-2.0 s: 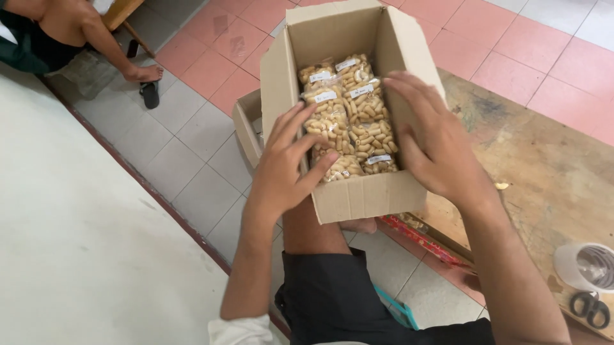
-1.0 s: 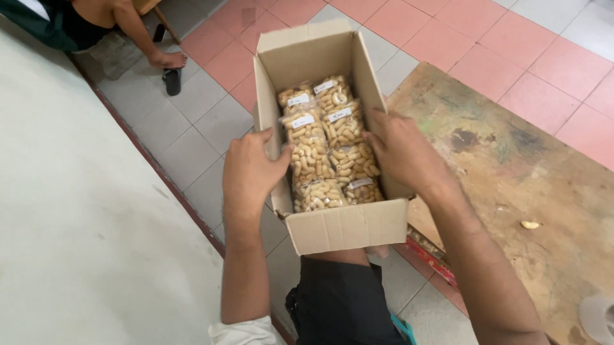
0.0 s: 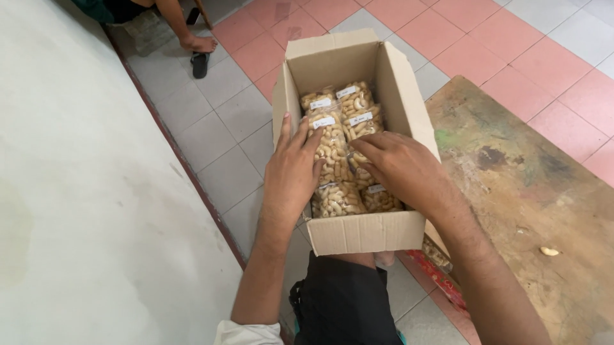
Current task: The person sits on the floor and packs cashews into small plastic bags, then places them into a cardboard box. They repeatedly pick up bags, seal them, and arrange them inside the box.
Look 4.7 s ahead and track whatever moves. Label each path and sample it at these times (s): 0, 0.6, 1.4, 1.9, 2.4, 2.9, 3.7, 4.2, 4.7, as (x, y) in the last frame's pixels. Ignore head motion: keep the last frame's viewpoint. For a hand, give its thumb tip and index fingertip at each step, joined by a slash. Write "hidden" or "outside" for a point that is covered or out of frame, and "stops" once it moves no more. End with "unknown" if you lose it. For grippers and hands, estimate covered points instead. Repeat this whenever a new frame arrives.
open cardboard box of snack bags: (349, 144) (330, 144) (331, 142) (330, 141) (330, 141) (333, 144) (355, 150) (370, 152) (408, 133)
left hand: (321, 163)/(322, 130) (304, 168)/(292, 142) (303, 167)/(292, 143) (304, 166)/(293, 143) (306, 166)/(295, 141) (288, 164)/(300, 143) (300, 170)/(320, 154) (314, 151)/(339, 137) (357, 103)/(382, 99)
right hand: (363, 166)/(353, 145) (342, 166)/(332, 149) (338, 166)/(329, 151) (343, 166)/(329, 156) (343, 162)/(331, 152) (379, 125)/(387, 94) (464, 135)/(453, 124) (413, 179)/(432, 137) (443, 163)/(479, 133)

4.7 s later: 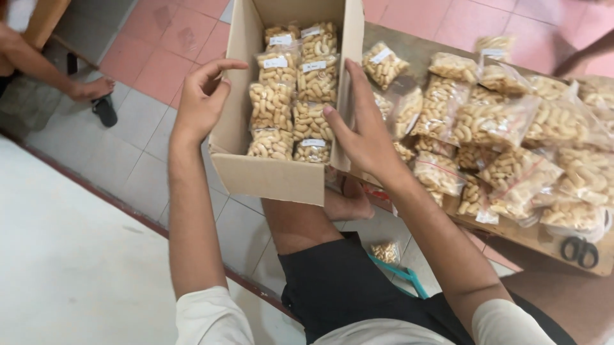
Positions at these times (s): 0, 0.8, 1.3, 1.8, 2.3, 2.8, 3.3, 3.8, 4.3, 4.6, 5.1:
open cardboard box of snack bags: (290, 91) (322, 104) (322, 104) (339, 138) (330, 127) (321, 110) (321, 115) (312, 112) stops
small labelled zip bag of cashews: (385, 252) (385, 252) (385, 252) (385, 252) hidden hidden hidden (419, 260) (433, 269) (427, 245) (459, 249)
left hand: (225, 83)/(247, 68) (241, 59)/(247, 47) (391, 154)/(382, 120) (358, 138)/(361, 125) (368, 145)/(373, 137) (356, 137)/(364, 132) (364, 156)/(383, 143) (399, 231)/(400, 219) (445, 293)/(437, 259) (451, 282)/(428, 233) (466, 273)/(452, 259)
right hand: (326, 106)/(350, 61) (459, 103)/(474, 62) (527, 258)/(502, 234) (437, 252)/(430, 251) (377, 207)/(375, 208) (381, 222)/(378, 221) (405, 241)/(404, 238) (435, 275)/(422, 271) (491, 298)/(484, 290) (461, 277)/(462, 259) (497, 267)/(495, 267)

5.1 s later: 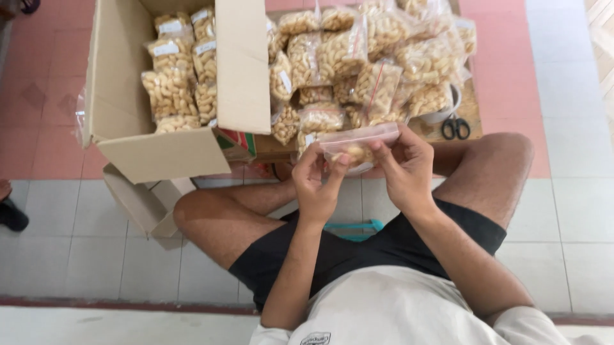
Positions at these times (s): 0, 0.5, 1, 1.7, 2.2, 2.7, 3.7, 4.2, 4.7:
open cardboard box of snack bags: (178, 84) (178, 84) (178, 84) (178, 84) (178, 84) (178, 84) (178, 84) (178, 84) (173, 67)
small labelled zip bag of cashews: (357, 150) (380, 152) (370, 155) (361, 157) (361, 156) (348, 171) (262, 128) (173, 67) (192, 123)
left hand: (352, 156)/(341, 152) (364, 153)/(362, 150) (348, 149)/(349, 150) (338, 155)/(338, 161) (343, 160)/(342, 151) (333, 166)/(329, 175) (282, 157)/(248, 126) (194, 110)/(158, 84) (134, 125)/(157, 121)
right hand: (371, 140)/(374, 142) (393, 138)/(382, 145) (374, 168)/(367, 142) (359, 184)/(368, 135) (358, 184)/(371, 133) (343, 196)/(349, 157) (285, 155)/(273, 117) (212, 100)/(166, 41) (210, 142)/(197, 112)

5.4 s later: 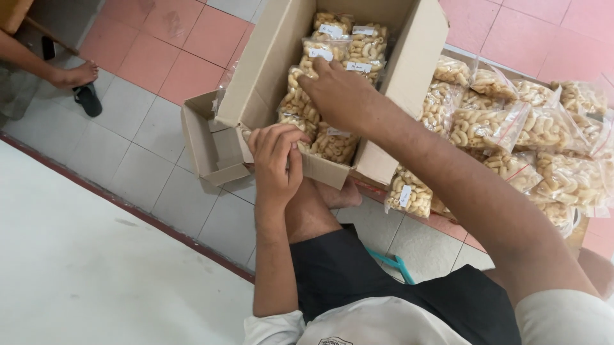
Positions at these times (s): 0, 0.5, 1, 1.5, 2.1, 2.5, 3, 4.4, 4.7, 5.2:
open cardboard box of snack bags: (331, 86) (331, 84) (330, 86) (336, 84) (343, 88) (359, 98) (358, 97) (359, 120) stops
small cashew bag with red zip strip: hidden hidden hidden hidden (464, 191) (464, 191) (464, 191) (475, 191) (474, 202) (477, 192)
left hand: (289, 143)/(304, 142) (290, 144)/(305, 142) (289, 145)/(306, 142) (292, 143)/(311, 142) (296, 142)/(308, 142) (306, 147)/(315, 143) (297, 149)/(307, 145) (512, 251)/(512, 215) (510, 253)/(516, 225) (508, 238)/(503, 222)
right hand: (317, 107)/(306, 90) (308, 116)/(298, 76) (316, 105)/(292, 81) (306, 118)/(298, 79) (408, 224)/(396, 198) (507, 276)/(507, 258) (491, 218)/(498, 198) (546, 245)/(536, 221) (534, 242)/(558, 233) (535, 240)/(518, 229)

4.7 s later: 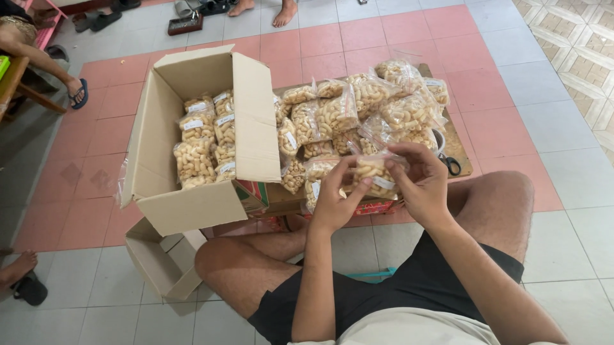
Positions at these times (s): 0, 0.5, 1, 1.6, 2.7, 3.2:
small cashew bag with red zip strip: (375, 173) (371, 164) (368, 166) (371, 162) (365, 163) (370, 162)
left hand: (373, 178)/(368, 158) (364, 169)/(360, 161) (350, 166)/(350, 167) (355, 169)/(350, 164) (347, 169)/(344, 167) (348, 170)/(344, 172)
right hand: (385, 162)/(392, 146) (377, 158)/(368, 160) (364, 161)/(361, 167) (374, 158)/(367, 168) (368, 158)/(358, 160) (380, 165)/(386, 138)

